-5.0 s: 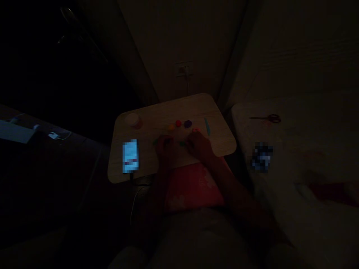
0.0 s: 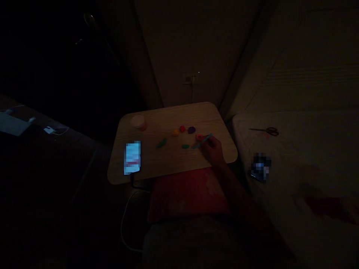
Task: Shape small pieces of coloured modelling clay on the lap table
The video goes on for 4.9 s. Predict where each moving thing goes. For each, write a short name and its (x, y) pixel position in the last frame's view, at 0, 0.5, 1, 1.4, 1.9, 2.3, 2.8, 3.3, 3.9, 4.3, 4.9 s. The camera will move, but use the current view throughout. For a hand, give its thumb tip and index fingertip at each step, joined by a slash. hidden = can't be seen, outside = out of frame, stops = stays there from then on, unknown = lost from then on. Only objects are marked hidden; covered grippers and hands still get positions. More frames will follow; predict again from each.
light blue plastic clay knife: (202, 141) (202, 142) (202, 141) (197, 143) (200, 141) (196, 144) (191, 144) (186, 146) stops
right hand: (200, 142)/(200, 139) (201, 141)/(201, 139) (200, 142)/(200, 141) (199, 143)/(200, 141) (199, 144)/(200, 142) (197, 146)/(197, 145) (194, 145)/(190, 144) (189, 147)/(187, 147) (194, 147)/(191, 147) stops

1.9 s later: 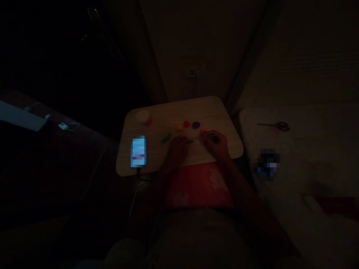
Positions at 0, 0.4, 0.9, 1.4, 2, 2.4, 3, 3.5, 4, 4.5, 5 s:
light blue plastic clay knife: (203, 136) (199, 138) (195, 138) (190, 140) (189, 140) (190, 141) (190, 141) (189, 141) (189, 141) (189, 140) (192, 135)
left hand: (187, 148)/(190, 141) (186, 147)/(190, 142) (184, 147)/(187, 142) (181, 146)/(184, 141) (181, 141)/(182, 139) stops
right hand: (202, 138)/(204, 136) (201, 140)/(201, 139) (197, 140)/(193, 138) (192, 141)/(190, 142) (197, 142)/(194, 142) (196, 143)/(194, 142) (197, 143)/(195, 143) (197, 142)/(194, 143) (198, 142)/(195, 144) (197, 141)/(194, 143) (201, 138)/(199, 139)

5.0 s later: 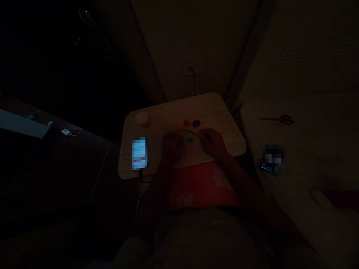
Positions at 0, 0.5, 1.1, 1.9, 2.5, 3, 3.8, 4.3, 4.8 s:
light blue plastic clay knife: (194, 134) (190, 136) (188, 139) stops
right hand: (202, 136)/(201, 137) (202, 138)/(200, 137) (193, 139)/(190, 138) (192, 142)/(191, 139) stops

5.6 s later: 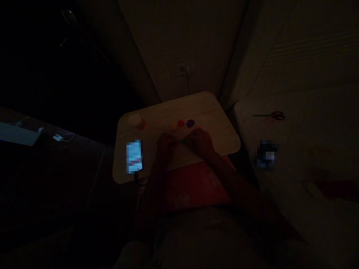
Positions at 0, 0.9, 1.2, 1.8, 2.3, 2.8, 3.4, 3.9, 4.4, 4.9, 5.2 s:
light blue plastic clay knife: (181, 140) (181, 141) (181, 141) (181, 141) (181, 141) (183, 138) (186, 134) (188, 131) stops
left hand: (173, 141)/(178, 141) (172, 141)/(178, 141) (170, 141)/(176, 140) (168, 142)/(175, 140) (168, 141)/(174, 141) (171, 139)/(177, 137) (181, 139)/(180, 133) (182, 140)/(183, 138) stops
right hand: (184, 142)/(185, 138) (186, 142)/(186, 141) (186, 142)/(186, 141) (186, 142)/(186, 141) (186, 142)/(186, 141) (190, 136)/(187, 137) (192, 135)/(188, 136) (197, 131)/(194, 135) (193, 134)/(192, 137) stops

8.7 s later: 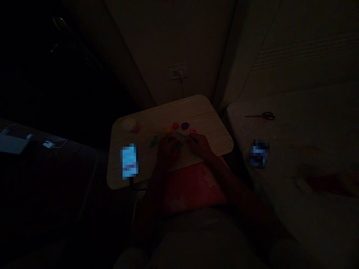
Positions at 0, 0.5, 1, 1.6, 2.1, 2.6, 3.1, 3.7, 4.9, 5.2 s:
left hand: (180, 146)/(180, 142) (181, 146)/(179, 142) (181, 146)/(178, 142) (180, 146)/(180, 143) (179, 146)/(179, 142) (179, 146)/(179, 143) (179, 146)/(179, 143) (179, 145)/(180, 143) (179, 152)/(184, 145) (180, 155)/(183, 144)

